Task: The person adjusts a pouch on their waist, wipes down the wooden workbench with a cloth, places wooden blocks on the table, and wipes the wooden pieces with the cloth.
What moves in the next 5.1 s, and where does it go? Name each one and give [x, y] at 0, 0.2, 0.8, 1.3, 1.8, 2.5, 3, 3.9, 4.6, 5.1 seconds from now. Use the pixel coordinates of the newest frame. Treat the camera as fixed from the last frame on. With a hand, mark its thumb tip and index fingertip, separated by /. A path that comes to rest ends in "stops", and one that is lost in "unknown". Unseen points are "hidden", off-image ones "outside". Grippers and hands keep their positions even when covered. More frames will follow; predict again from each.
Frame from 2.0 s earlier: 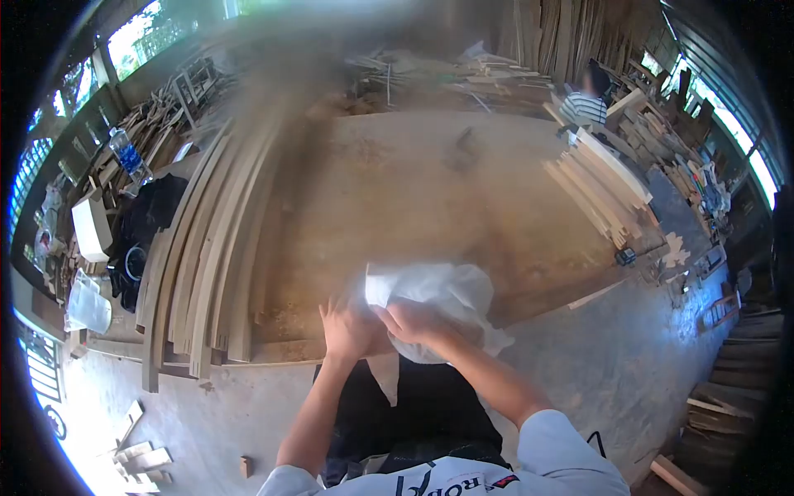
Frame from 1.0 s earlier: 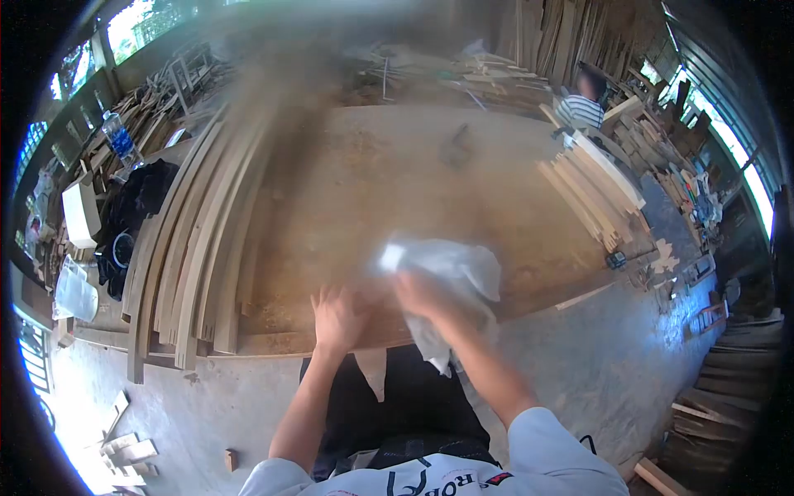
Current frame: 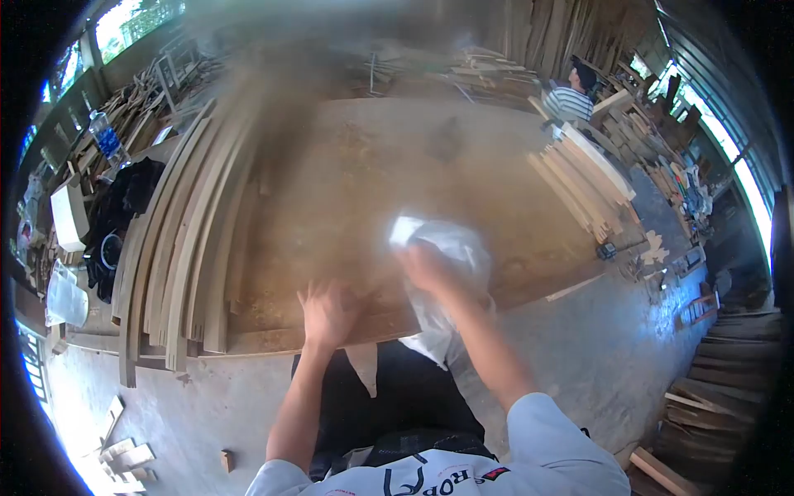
white cloth: [444, 279] [424, 286] [419, 284] [418, 285] [448, 274] [460, 273] stops
short wooden piece with tenons: hidden hidden hidden hidden [373, 296] [373, 289] [344, 273] [253, 239] [238, 232] [235, 219]
left hand: [362, 301]/[343, 287] [359, 302]/[341, 288] [357, 300]/[340, 287] [359, 302]/[343, 284] [361, 301]/[345, 283] [357, 301]/[342, 283] [336, 293]/[316, 282] [236, 307]/[244, 310] [247, 269]/[219, 284] [244, 253]/[217, 266]
right hand: [397, 252]/[405, 258] [367, 281]/[374, 284] [366, 276]/[376, 279] [359, 280]/[362, 272] [402, 254]/[407, 251] [430, 233]/[431, 229] [438, 225]/[440, 221] [439, 225]/[439, 225] stops

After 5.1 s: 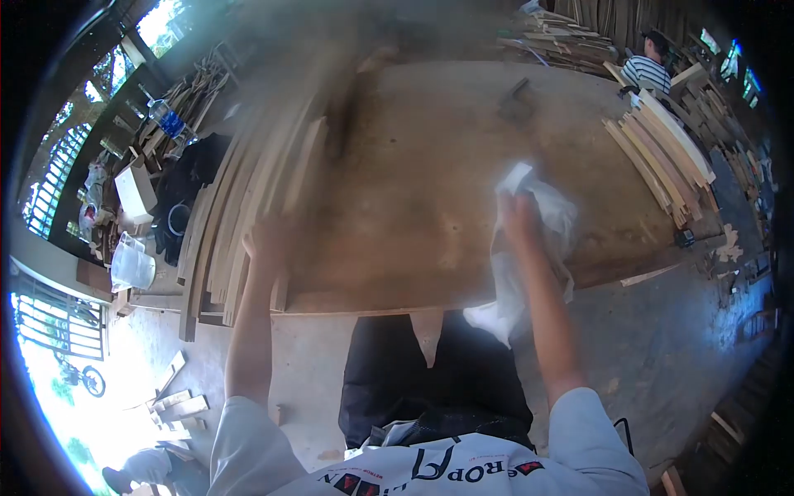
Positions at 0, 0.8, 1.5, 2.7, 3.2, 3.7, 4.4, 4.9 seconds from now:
white cloth: [531, 242] [517, 253] [462, 255] [496, 265] [496, 266] [494, 268] stops
short brown wooden piece: [636, 165] [636, 165] [636, 165] [635, 166] [632, 170] [632, 166] [720, 137] [706, 148]
left hand: [305, 215]/[280, 228] [481, 343]/[482, 331] [441, 270]/[435, 243] [515, 294]/[510, 276] [516, 291]/[514, 276] [514, 291]/[510, 275] [510, 287]/[512, 268] [512, 292]/[510, 275]
right hand: [504, 191]/[509, 196] [464, 220]/[465, 233] [465, 295]/[465, 273] [678, 201]/[695, 196] [656, 203]/[666, 196] [657, 172]/[659, 180] [738, 147]/[741, 161] [712, 143]/[718, 137]

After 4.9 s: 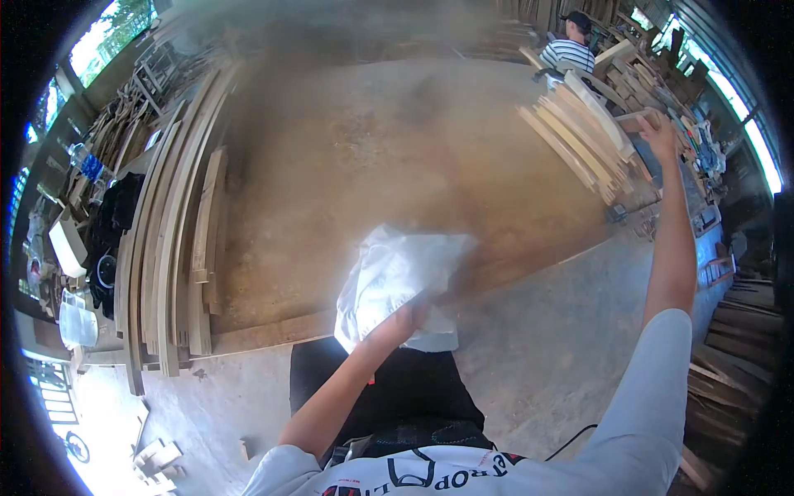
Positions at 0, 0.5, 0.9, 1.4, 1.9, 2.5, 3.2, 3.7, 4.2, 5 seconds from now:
short brown wooden piece: [633, 122] [615, 116] [605, 116] [614, 109] [596, 112] [605, 133] [606, 126] [607, 128] [608, 123] [610, 131]
pale curved wooden piece: [599, 114] [535, 145] [503, 157] [503, 157] [503, 157] [503, 157] [503, 157] [503, 157] [503, 157] [493, 171]
reddish curved wooden piece: hidden [580, 136] [573, 142] [571, 139] [537, 154] [535, 158] [535, 158] [535, 158] [535, 158] [526, 171]
left hand: [425, 303]/[421, 286] [428, 298]/[423, 276] [428, 298]/[424, 277] [426, 299]/[424, 279] [426, 299]/[420, 275] [422, 300]/[420, 282] [420, 305]/[418, 289] [422, 305]/[420, 289] [421, 313]/[417, 287] [394, 299]/[410, 281]
right hand: [640, 116]/[646, 109] [623, 108]/[626, 106] [615, 107]/[622, 100] [601, 108]/[614, 99] [580, 113]/[594, 102] [606, 121]/[618, 127] [602, 104]/[613, 110] [605, 116]/[613, 115] [605, 97]/[618, 104] [613, 94]/[621, 114]

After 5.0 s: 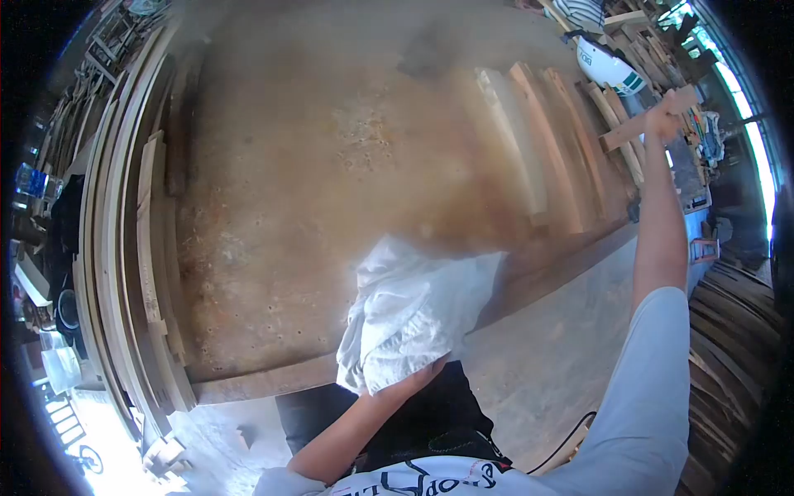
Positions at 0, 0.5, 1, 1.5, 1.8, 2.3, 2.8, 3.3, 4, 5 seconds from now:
white cloth: [407, 310] [405, 313] [402, 328] [359, 402] [360, 432] [363, 407] [486, 388] [520, 274] [545, 301] [519, 287]
short brown wooden piece: [648, 120] [614, 106] [540, 181] [472, 177] [422, 171] [422, 171] [422, 171] [422, 171] [422, 171] [430, 167]
pale curved wooden piece: [512, 143] [454, 138] [439, 139] [438, 126] stops
reddish curved wooden piece: [550, 146] [497, 140] [481, 143] stops
brown curved wooden piece: [576, 140] [542, 141] [529, 125] [532, 150] stops
left hand: [403, 328]/[424, 311] [442, 340]/[439, 311] [443, 340]/[444, 316] [371, 425]/[362, 408] [398, 442]/[400, 428] [331, 414]/[331, 405] [373, 388]/[372, 376] [374, 352]/[377, 340] [386, 354]/[388, 347] [442, 210]/[449, 160]
right hand: [667, 89]/[665, 109] [636, 66]/[633, 83] [527, 210]/[558, 183] [418, 301]/[429, 266] [394, 449]/[388, 420] [380, 413]/[374, 399] [574, 356]/[550, 354] [573, 236]/[586, 232] [579, 252]/[603, 243] [570, 241]/[595, 234]

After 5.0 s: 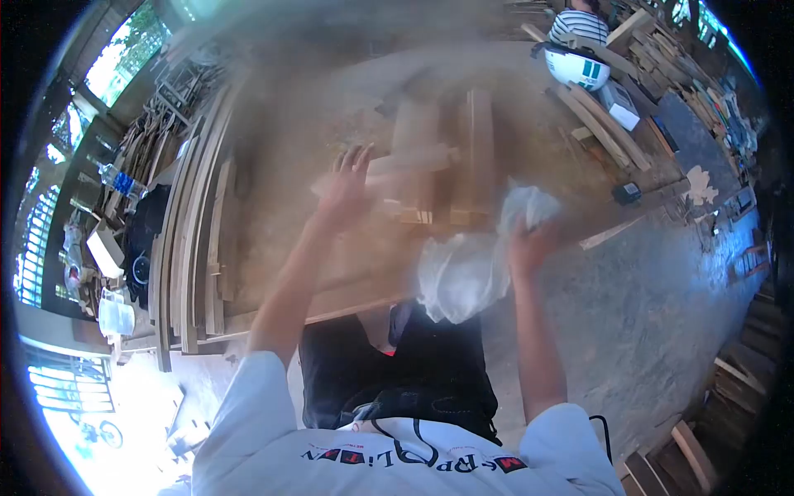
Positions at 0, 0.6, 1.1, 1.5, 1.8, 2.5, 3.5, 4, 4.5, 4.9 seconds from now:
white cloth: [478, 260] [479, 260] [487, 260] [494, 260] [494, 256] [487, 258] [388, 264] [353, 271] [374, 255] [375, 258]
short brown wooden piece: [387, 169] [349, 173] [395, 169] [438, 156] [458, 165] [463, 169] [371, 238] hidden hidden hidden
pale curved wooden piece: [399, 143] [399, 143] [399, 143] [464, 136] [493, 145] stops
reddish curved wooden piece: [426, 151] [426, 151] [426, 151] [495, 141] [521, 136] stops
brown curved wooden piece: [479, 151] [479, 151] [479, 151] [536, 140] [555, 138] stops
left hand: [376, 186]/[372, 154] [361, 197]/[341, 199] [423, 180]/[400, 189] [478, 164]/[448, 164] [497, 162]/[475, 159] [463, 213]/[449, 190] [355, 259]/[333, 240] [338, 255]/[325, 241] [350, 251]/[333, 237] [346, 250]/[327, 236]
right hand: [521, 217]/[548, 208] [522, 217]/[548, 210] [530, 225]/[558, 224] [535, 228]/[562, 226] [536, 223]/[568, 224] [532, 221]/[562, 222] [390, 206]/[400, 192] [333, 226]/[336, 200] [359, 207]/[365, 189] [366, 206]/[375, 186]

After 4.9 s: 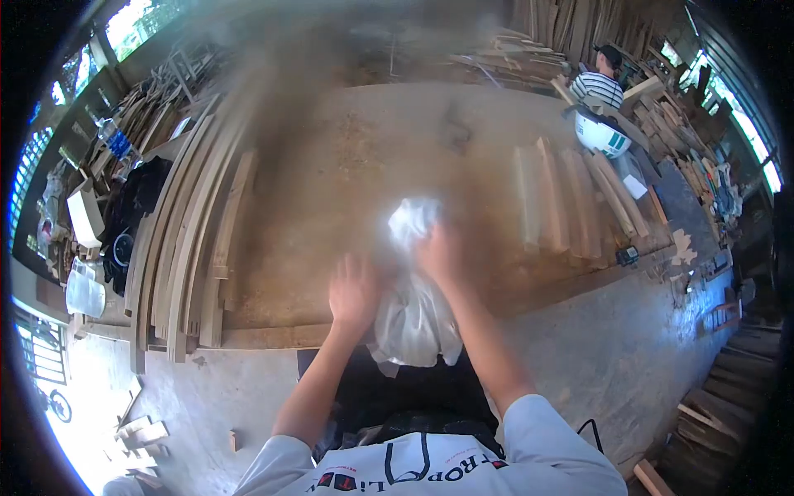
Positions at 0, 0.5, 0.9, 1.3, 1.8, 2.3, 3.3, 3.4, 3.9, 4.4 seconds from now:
white cloth: [413, 291] [406, 300] [391, 310] [420, 296] [438, 288] [419, 301] [375, 303] [352, 299] [411, 245] [449, 237]
short brown wooden piece: hidden hidden hidden hidden [395, 251] [392, 262] hidden hidden [350, 262] [356, 259]
left hand: [383, 279]/[366, 261] [376, 285]/[366, 265] [372, 280]/[366, 262] [383, 275]/[367, 260] [378, 276]/[358, 259] [386, 284]/[370, 269] [347, 275]/[342, 256] [346, 276]/[343, 255] [346, 275]/[339, 258] [360, 276]/[342, 257]
right hand: [412, 237]/[424, 218] [406, 247]/[415, 223] [382, 257]/[389, 232] [422, 236]/[432, 214] [456, 219]/[471, 198] [442, 236]/[464, 217] [384, 303]/[381, 267] [360, 307]/[351, 281] [379, 246]/[394, 231] [396, 232]/[410, 231]

